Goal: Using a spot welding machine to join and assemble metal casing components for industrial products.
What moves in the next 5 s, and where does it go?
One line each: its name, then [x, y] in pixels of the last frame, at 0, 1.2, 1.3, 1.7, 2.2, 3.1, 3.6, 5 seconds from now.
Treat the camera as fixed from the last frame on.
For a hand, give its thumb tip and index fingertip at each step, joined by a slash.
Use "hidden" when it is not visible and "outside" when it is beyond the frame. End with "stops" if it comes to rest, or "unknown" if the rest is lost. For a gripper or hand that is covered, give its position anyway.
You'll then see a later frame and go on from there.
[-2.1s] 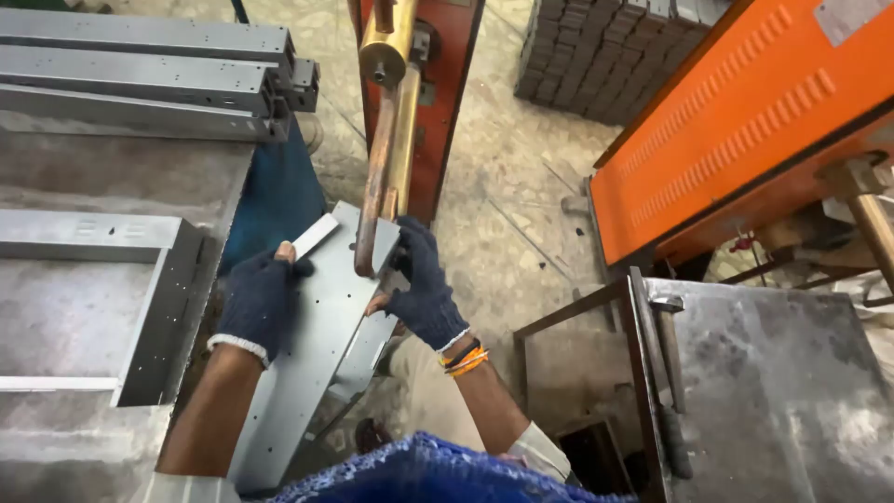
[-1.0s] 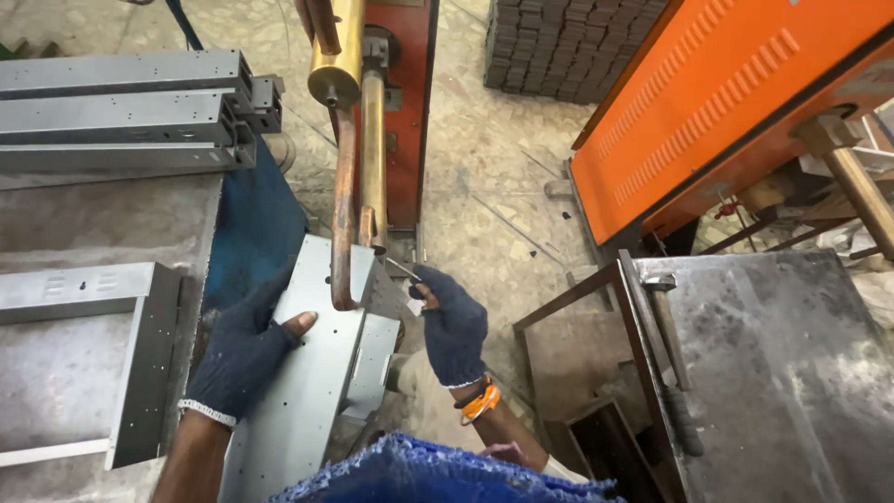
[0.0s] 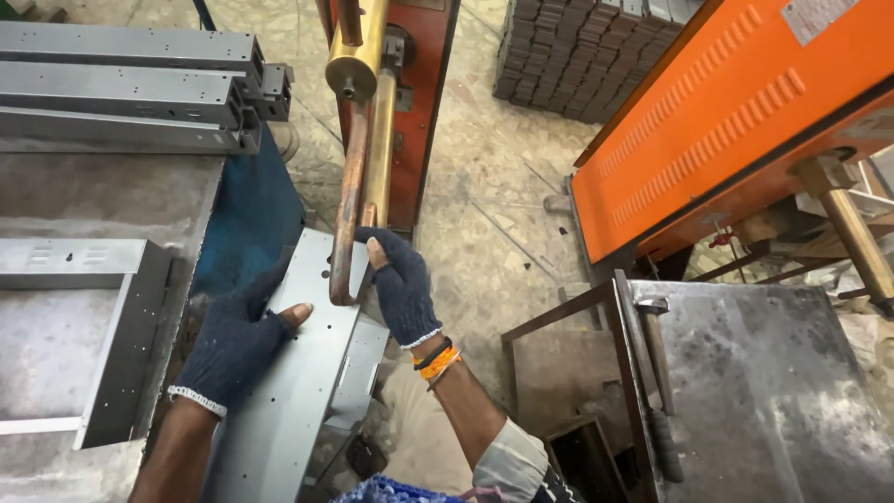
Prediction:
grey sheet-metal casing frame: [300, 374] [288, 401] [288, 402] [291, 387] [294, 379] [274, 377] [271, 386] [227, 351]
left hand: [307, 308]/[289, 263] [291, 326]/[280, 291] [292, 329]/[280, 293] [290, 329]/[281, 292] [291, 327]/[280, 288] [285, 322]/[281, 281] [285, 326]/[284, 281] [289, 272]/[279, 259]
right hand: [373, 242]/[358, 236] [338, 329]/[361, 265] [337, 328]/[362, 266] [353, 322]/[369, 260] [369, 279]/[364, 263] [329, 320]/[365, 270] [328, 325]/[364, 271] [319, 347]/[368, 286]

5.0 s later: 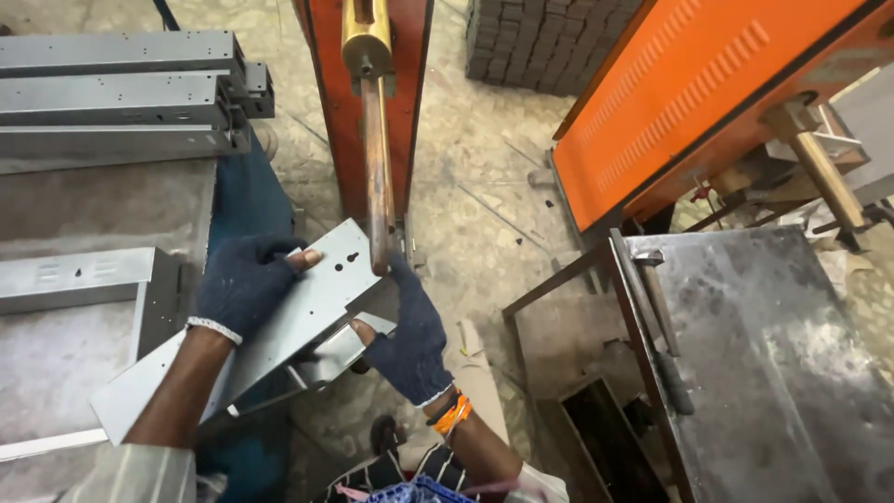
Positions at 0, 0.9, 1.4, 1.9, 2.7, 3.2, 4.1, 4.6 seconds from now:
grey sheet-metal casing frame: [265, 335] [279, 361] [334, 408] [351, 434] [469, 438] [471, 392] [862, 473] outside
small flat metal strip: hidden hidden [430, 310] hidden hidden [530, 303] [667, 286] [741, 276]
left hand: [313, 256]/[298, 247] [323, 258]/[292, 280] [327, 303]/[313, 332] [361, 325]/[349, 333] [534, 357]/[525, 339] [548, 319]/[529, 332] [674, 249]/[664, 256] [745, 286]/[725, 297]
right hand: [351, 323]/[393, 258] [404, 299]/[405, 257] [434, 329]/[434, 301] [463, 344]/[460, 329] [561, 348]/[566, 338] [557, 417]/[564, 390] [836, 378]/[872, 390] outside

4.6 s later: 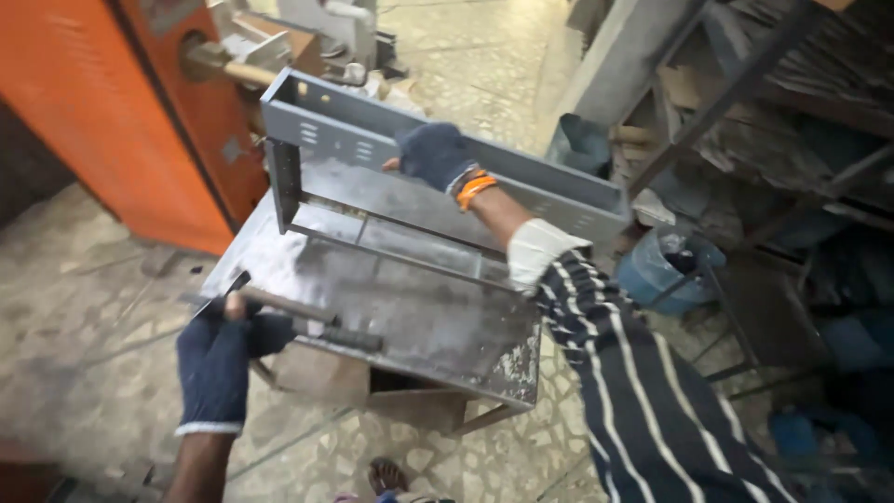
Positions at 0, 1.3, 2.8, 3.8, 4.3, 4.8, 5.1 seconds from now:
grey sheet-metal casing frame: [433, 210] [230, 500] stops
small flat metal strip: [232, 288] outside hidden outside outside outside outside
left hand: [236, 298]/[256, 303] outside outside outside outside outside outside
right hand: [378, 169]/[409, 151] outside outside outside outside outside outside

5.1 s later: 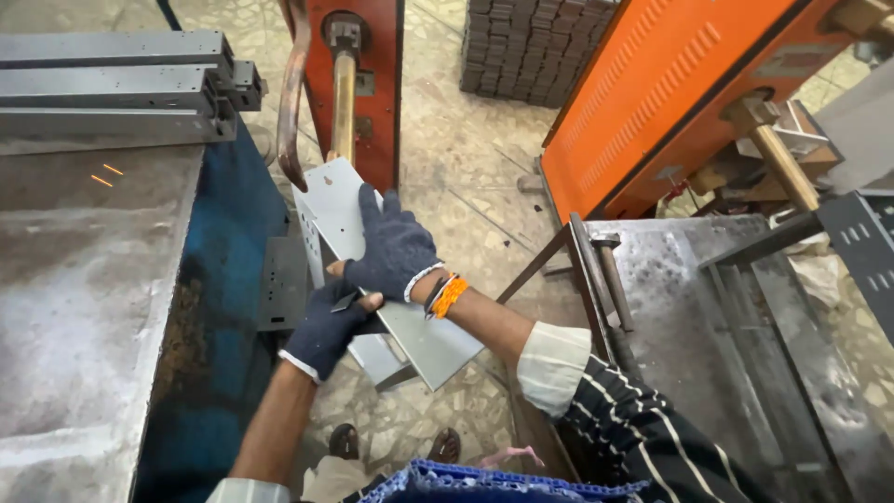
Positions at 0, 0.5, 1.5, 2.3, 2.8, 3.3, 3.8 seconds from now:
grey sheet-metal casing frame: [384, 286] [371, 282] [377, 288] [375, 284] [387, 280] [395, 287] [405, 282]
small flat metal strip: [345, 300] [283, 228] hidden hidden hidden hidden hidden
left hand: [376, 295]/[377, 283] [266, 193]/[287, 209] [311, 186]/[322, 174] [321, 198]/[318, 179] [326, 200]/[323, 180] [323, 201]/[301, 166] [321, 203]/[333, 183]
right hand: [331, 270]/[373, 183] [335, 263]/[381, 174] [345, 261]/[378, 174] [337, 264]/[368, 178] [342, 263]/[356, 180] [349, 273]/[358, 185] [353, 270]/[364, 185]

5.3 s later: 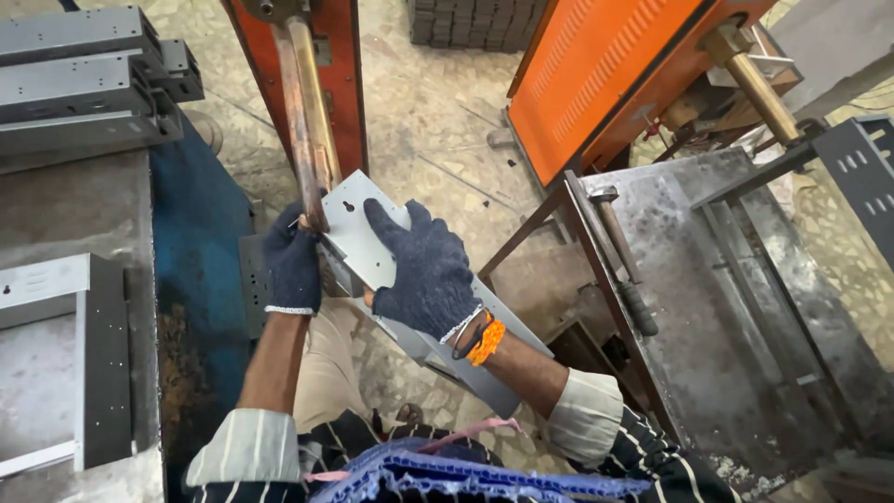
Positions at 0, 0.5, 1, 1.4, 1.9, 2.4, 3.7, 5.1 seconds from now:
grey sheet-metal casing frame: [419, 293] [421, 295] [423, 299] [421, 297] [422, 296] [418, 290] [433, 252] [417, 318]
left hand: [304, 213]/[317, 204] [370, 250]/[319, 205] [362, 233]/[317, 212] [363, 234]/[312, 209] [357, 233]/[310, 209] [361, 234]/[311, 203] [382, 249]/[315, 226] [372, 285]/[332, 225]
right hand: [370, 298]/[372, 199] [374, 296]/[373, 199] [374, 294]/[374, 200] [370, 295]/[370, 202] [368, 298]/[366, 201] [369, 293]/[365, 195] [399, 275]/[362, 204] [369, 299]/[408, 207]

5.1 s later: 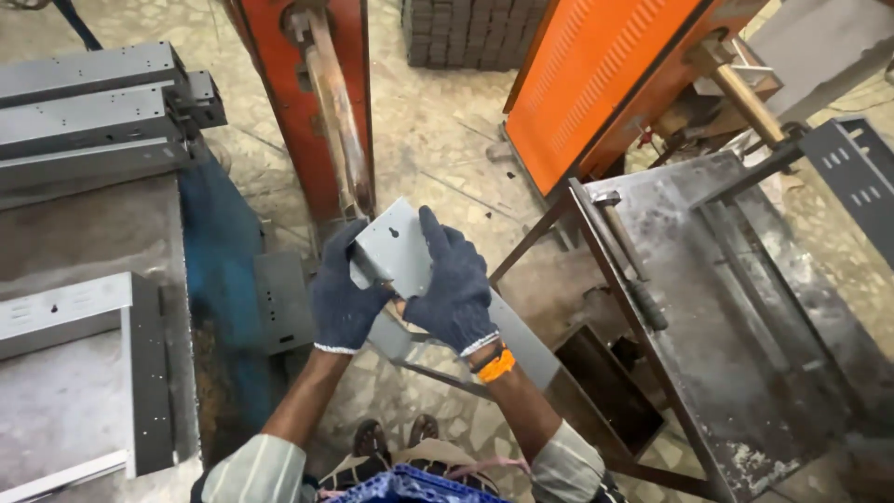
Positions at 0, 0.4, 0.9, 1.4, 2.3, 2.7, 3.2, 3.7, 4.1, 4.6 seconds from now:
grey sheet-metal casing frame: [440, 307] [494, 323] [563, 307] [471, 328] [428, 341] [465, 332] [424, 360] [351, 412] [330, 365] [305, 312]
small flat metal strip: hidden hidden [386, 266] [475, 239] [485, 264] [385, 232] [344, 275] [311, 293] [278, 246] [271, 197]
left hand: [396, 281]/[360, 225] [382, 310]/[387, 277] [379, 282]/[384, 288] [467, 255]/[466, 262] [472, 296]/[468, 278] [376, 252]/[369, 255] [328, 290]/[335, 302] [297, 313]/[311, 322] [261, 267]/[276, 283] [251, 214]/[270, 226]
right hand: [394, 292]/[429, 204] [442, 330]/[452, 230] [548, 333]/[568, 211] [596, 276]/[640, 199] [451, 326]/[455, 316] [473, 334]/[490, 322] [474, 352]/[482, 329] [442, 366]/[421, 310] [378, 344]/[391, 249] [344, 276]/[363, 194]

